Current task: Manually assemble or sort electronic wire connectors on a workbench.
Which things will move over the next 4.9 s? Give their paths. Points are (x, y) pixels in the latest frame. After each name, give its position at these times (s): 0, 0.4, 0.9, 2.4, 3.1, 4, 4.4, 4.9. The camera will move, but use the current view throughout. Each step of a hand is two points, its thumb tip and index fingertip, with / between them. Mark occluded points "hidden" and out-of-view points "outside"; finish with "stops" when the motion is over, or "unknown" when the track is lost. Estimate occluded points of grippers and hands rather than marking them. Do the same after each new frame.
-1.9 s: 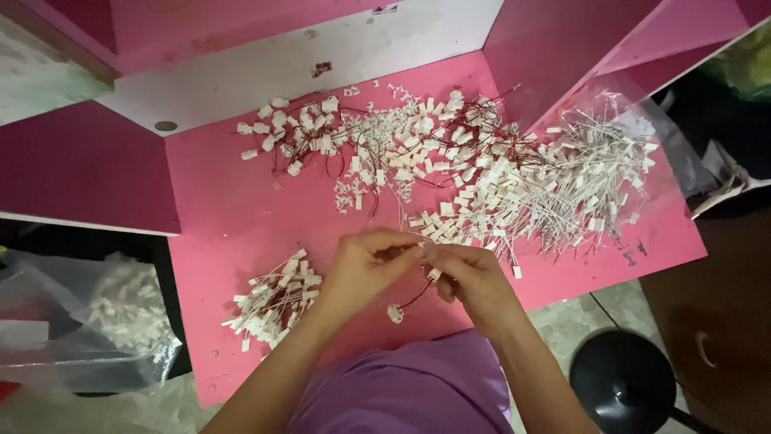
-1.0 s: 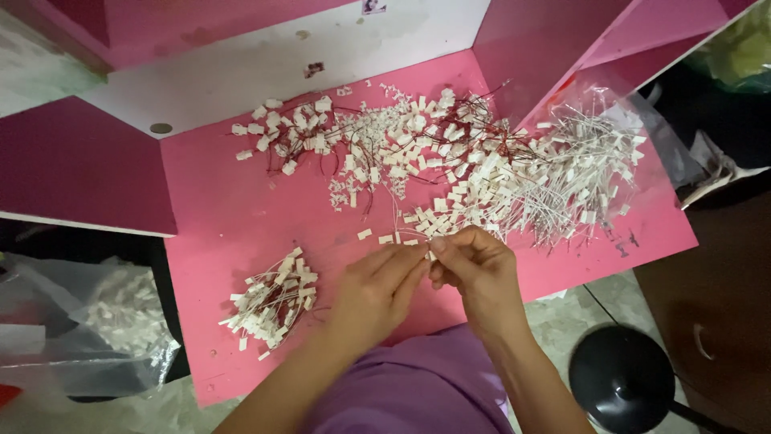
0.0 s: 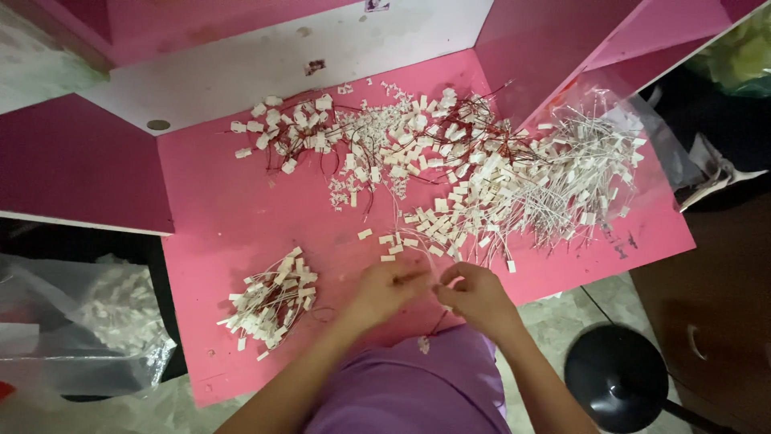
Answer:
red-wired white connector: (437, 324) (416, 334) (466, 317) (444, 291) (447, 272) (423, 271) (415, 271) (410, 276)
white-wired connector: (431, 265) (409, 263) (410, 308) (439, 280) (443, 272) (398, 266) (382, 264) (398, 282)
left hand: (426, 282)/(431, 267) (408, 224)/(416, 222) (432, 273)/(438, 278) (430, 285)/(422, 294) (439, 284)/(426, 290) (423, 277)/(414, 285) (322, 211)/(323, 208) (344, 215)/(339, 214)
right hand: (437, 291)/(443, 287) (412, 296)/(418, 288) (469, 244)/(458, 245) (469, 242)/(458, 248) (454, 247)/(451, 242) (429, 250)/(424, 250) (451, 250)/(440, 254) (428, 247)/(422, 260)

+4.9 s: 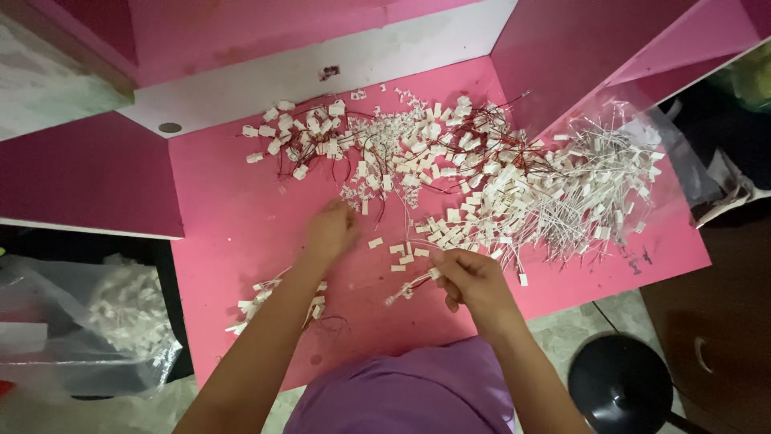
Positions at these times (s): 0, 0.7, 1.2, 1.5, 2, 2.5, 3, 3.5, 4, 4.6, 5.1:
red-wired white connector: (419, 285) (413, 307) (420, 265) (431, 266) hidden hidden hidden hidden hidden hidden hidden
white-wired connector: (407, 289) (415, 324) (402, 271) hidden hidden hidden hidden hidden hidden hidden hidden
white plastic connector housing: hidden hidden hidden hidden (392, 265) (392, 265) (404, 260) (406, 258) (413, 254) hidden hidden
red-wired white connector: hidden hidden hidden hidden hidden hidden hidden hidden hidden (399, 273) (399, 323)
left hand: (352, 218)/(347, 217) (424, 270)/(426, 246) (420, 275)/(428, 255) (423, 278)/(429, 256) (295, 278)/(291, 269) (347, 230)/(348, 221) (369, 181)/(355, 182) (381, 181)/(368, 175) (411, 234)/(414, 228) (391, 241)/(403, 243) (427, 284)/(427, 289)
right hand: (439, 255)/(431, 268) (435, 260)/(424, 259) (443, 256)/(436, 258) (445, 255)/(441, 257) (455, 246)/(450, 246) (404, 262)/(401, 248) (401, 263)/(403, 252) (405, 247)/(395, 245) (420, 222)/(397, 234) (405, 282)/(398, 279) (441, 258)/(430, 255)

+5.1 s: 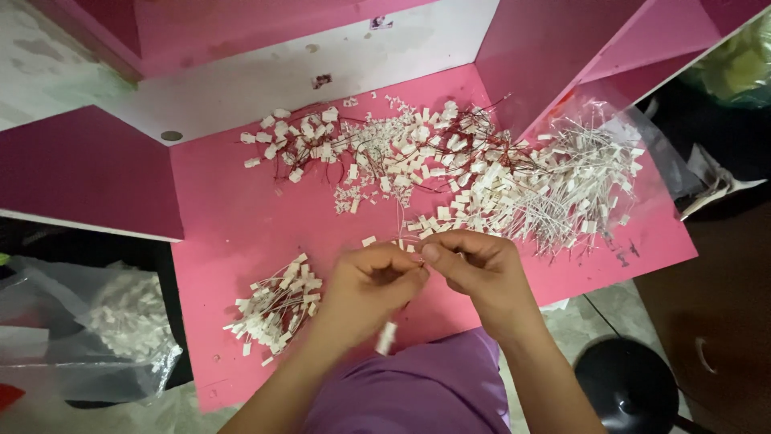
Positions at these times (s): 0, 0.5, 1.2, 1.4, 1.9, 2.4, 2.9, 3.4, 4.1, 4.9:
white plastic connector housing: hidden hidden hidden (434, 254) (433, 270) (433, 272) (429, 277) (422, 276) (427, 276) (426, 268)
red-wired white connector: (395, 313) (417, 288) (403, 302) (386, 297) (368, 308) (367, 306) (365, 306) (363, 307) (368, 304) (379, 290)
left hand: (421, 275)/(421, 280) (419, 279)/(419, 281) (408, 267)/(417, 279) (397, 261)/(405, 272) (395, 278)/(395, 294) (393, 280)/(393, 297) (393, 286)/(392, 298) (400, 278)/(403, 291) (407, 281)/(413, 290) (408, 266)/(407, 278)
right hand: (433, 250)/(423, 248) (438, 249)/(425, 251) (433, 252)/(421, 253) (442, 245)/(420, 232) (434, 283)/(422, 261) (433, 286)/(419, 265) (429, 290)/(413, 271) (422, 289)/(411, 263) (424, 291)/(412, 266) (435, 274)/(420, 260)

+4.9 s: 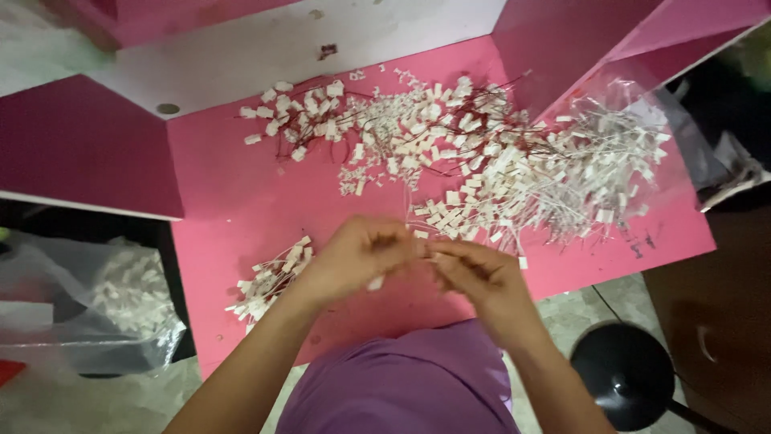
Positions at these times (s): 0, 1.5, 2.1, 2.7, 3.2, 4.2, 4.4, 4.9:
white plastic connector housing: (436, 254) (440, 247) (446, 246) (440, 250) (437, 258) (422, 270) (422, 283) (424, 315)
red-wired white connector: (385, 275) hidden (429, 250) (426, 256) (423, 261) (417, 300) (425, 312) (431, 343)
white-wired connector: (408, 211) (408, 211) (408, 211) (408, 211) (408, 211) (411, 231) (396, 224) (394, 259)
left hand: (416, 251)/(414, 263) (436, 258)/(437, 240) (432, 256)/(436, 237) (427, 260)/(430, 239) (429, 268)/(433, 247) (405, 256)/(404, 260) (399, 251)/(397, 245) (394, 210)/(401, 207)
right hand: (445, 261)/(430, 246) (459, 242)/(453, 241) (465, 239)/(458, 240) (457, 244)/(450, 247) (452, 252)/(445, 253) (417, 246)/(408, 249) (408, 260)/(401, 264) (410, 288)/(400, 284)

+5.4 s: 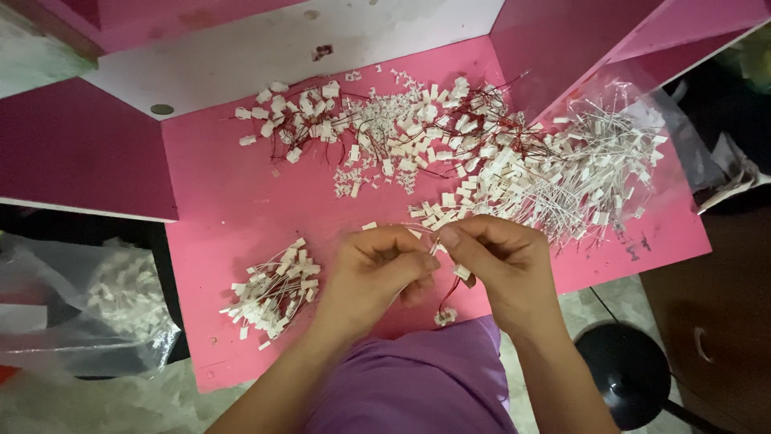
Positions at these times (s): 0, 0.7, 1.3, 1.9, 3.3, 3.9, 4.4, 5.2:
white plastic connector housing: (461, 272) (450, 263) (450, 264) (447, 265) (429, 259) (432, 258) stops
red-wired white connector: (447, 299) (424, 291) (429, 288) (423, 285) hidden hidden (424, 282) (411, 285)
white-wired connector: (432, 250) (424, 259) (435, 275) (432, 268) hidden (420, 256) stops
left hand: (429, 259)/(429, 264) (416, 261)/(418, 267) (422, 282)/(415, 292) (426, 270)/(413, 287) (421, 264)/(420, 269) (422, 258)/(420, 259) (424, 260)/(422, 264) (419, 258)/(423, 257)
right hand: (454, 236)/(446, 234) (455, 237)/(446, 241) (450, 243)/(442, 248) (446, 244)/(439, 249) (437, 248)/(426, 239) (444, 246)/(430, 242) (445, 244)/(430, 239) (450, 246)/(435, 248)

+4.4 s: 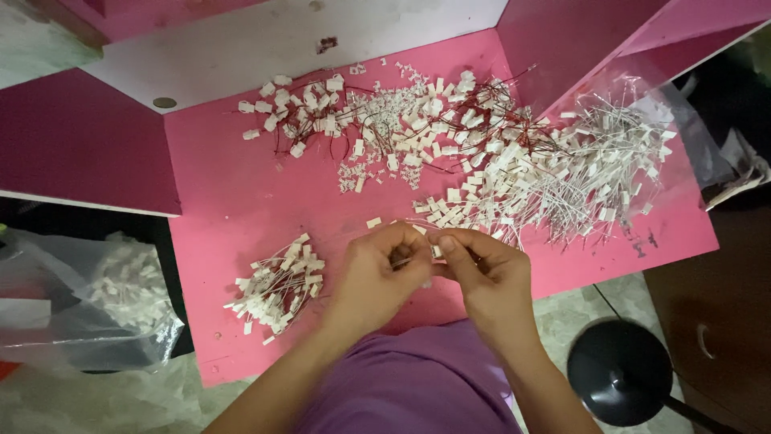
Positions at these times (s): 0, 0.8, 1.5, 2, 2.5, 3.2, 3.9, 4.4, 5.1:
white plastic connector housing: (437, 251) (439, 254) (436, 257) (434, 269) (449, 252) (443, 236) (480, 223) hidden hidden
red-wired white connector: (425, 277) (412, 281) hidden hidden (427, 266) (419, 261) (490, 257) hidden hidden
white-wired connector: (423, 252) (423, 254) (408, 261) (409, 260) (410, 260) hidden hidden (386, 241) hidden
left hand: (426, 256)/(424, 259) (421, 254)/(425, 253) (428, 260)/(423, 255) (418, 259)/(415, 254) (374, 178)/(369, 173) (434, 237)/(437, 214) (482, 239)/(484, 218) (369, 251)/(366, 239) (337, 139)/(285, 78)
right hand: (447, 239)/(432, 234) (452, 242)/(436, 244) (448, 243)/(434, 244) (444, 254)/(429, 255) (458, 236)/(446, 240) (453, 224)/(440, 223) (489, 206)/(487, 208) (462, 233)/(453, 232) (490, 244)/(484, 240)

